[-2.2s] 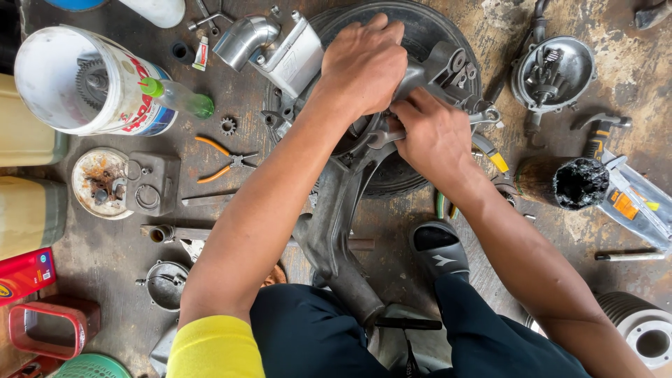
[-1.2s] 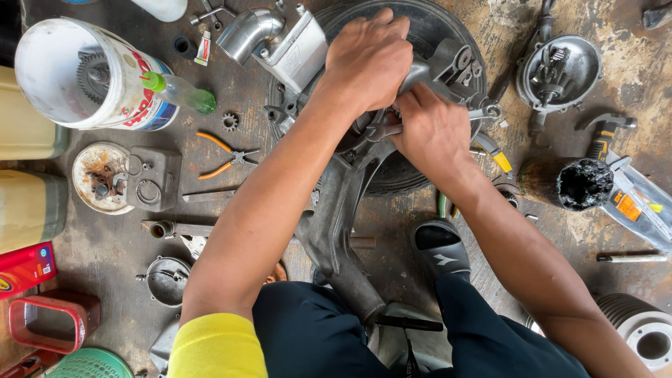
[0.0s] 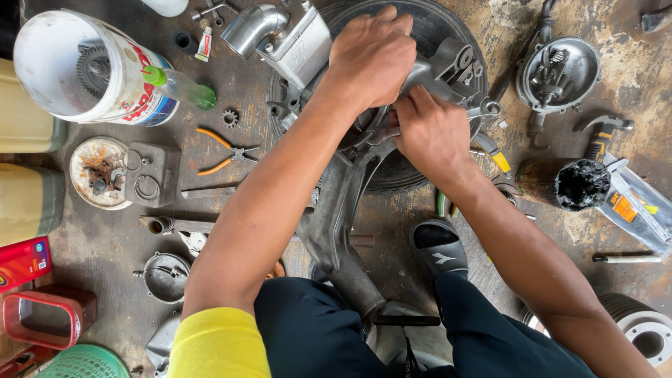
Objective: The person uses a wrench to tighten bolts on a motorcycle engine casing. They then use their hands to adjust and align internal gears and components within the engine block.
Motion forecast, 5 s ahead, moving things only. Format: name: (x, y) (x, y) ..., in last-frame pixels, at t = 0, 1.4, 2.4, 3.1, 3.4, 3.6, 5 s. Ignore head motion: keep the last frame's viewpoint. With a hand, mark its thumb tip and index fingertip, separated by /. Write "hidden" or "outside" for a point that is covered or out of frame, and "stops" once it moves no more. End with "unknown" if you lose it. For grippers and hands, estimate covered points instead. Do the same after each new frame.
right hand: (395, 114)/(405, 108) (391, 123)/(406, 93) (391, 121)/(402, 92) (390, 123)/(400, 93) (387, 123)/(400, 88) (387, 123)/(398, 85) (396, 120)/(404, 100)

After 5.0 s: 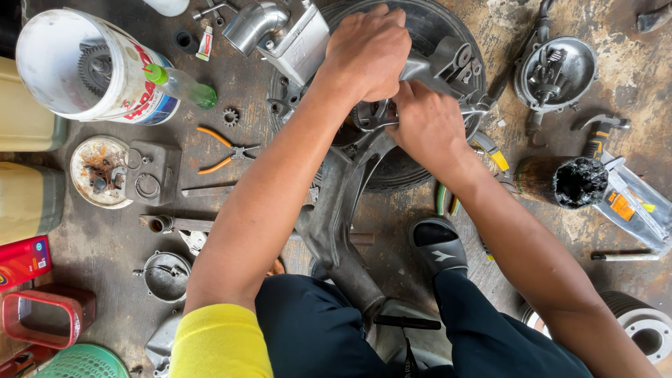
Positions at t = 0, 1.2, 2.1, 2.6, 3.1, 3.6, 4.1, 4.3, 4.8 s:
silver combination wrench: (424, 118) (491, 149) (515, 138) (475, 29) (418, 17) (412, 21) stops
left hand: (375, 65)/(379, 63) (376, 66)/(378, 60) (403, 39)/(399, 40) (451, 96)/(426, 73) (426, 25)/(424, 40) stops
right hand: (396, 117)/(403, 98) (486, 143)/(492, 128) (509, 152)/(496, 142) (471, 32)/(475, 20) (401, 114)/(409, 101) (395, 107)/(407, 104) (401, 109)/(408, 101) stops

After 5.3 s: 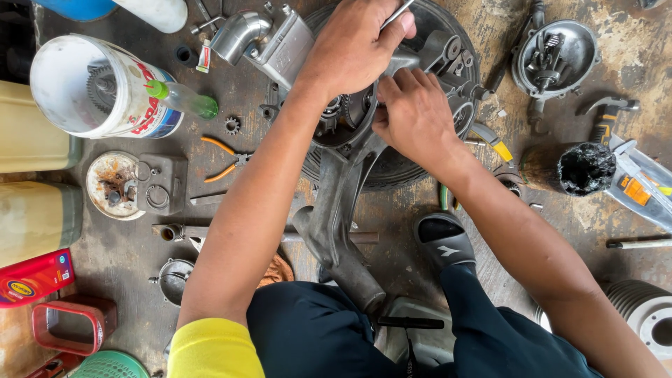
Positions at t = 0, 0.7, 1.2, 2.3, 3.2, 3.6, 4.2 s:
silver combination wrench: (388, 21) (404, 16) (417, 11) (399, 12) (403, 16) stops
left hand: (404, 22)/(403, 34) (416, 20)/(416, 23) (430, 16)/(429, 23) (402, 14)/(399, 7) (402, 18)/(403, 5) (403, 20)/(402, 7) (403, 21)/(406, 1)
right hand: (388, 106)/(389, 95) (538, 92)/(538, 85) (477, 162)/(472, 146) (399, 104)/(401, 91) stops

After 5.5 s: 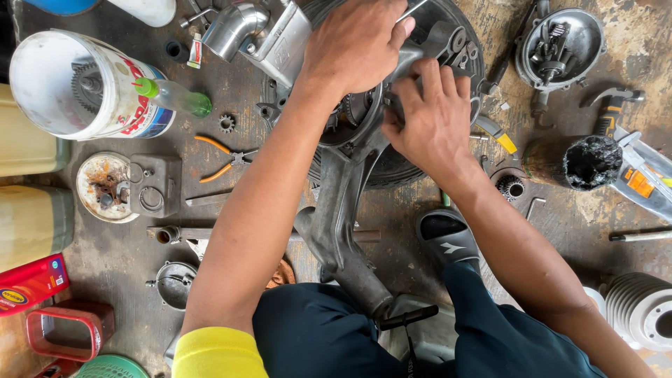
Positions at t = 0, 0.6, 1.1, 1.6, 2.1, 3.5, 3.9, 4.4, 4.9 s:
silver combination wrench: (402, 16) (406, 17) (406, 18) (405, 18) (409, 21) (417, 33) stops
left hand: (399, 20)/(399, 7) (400, 22)/(391, 27) (400, 22)/(391, 28) (399, 22)/(395, 16) (401, 26)/(389, 31) (406, 41)/(388, 55) (403, 42)/(387, 52) (400, 41)/(384, 54) (405, 40)/(387, 53)

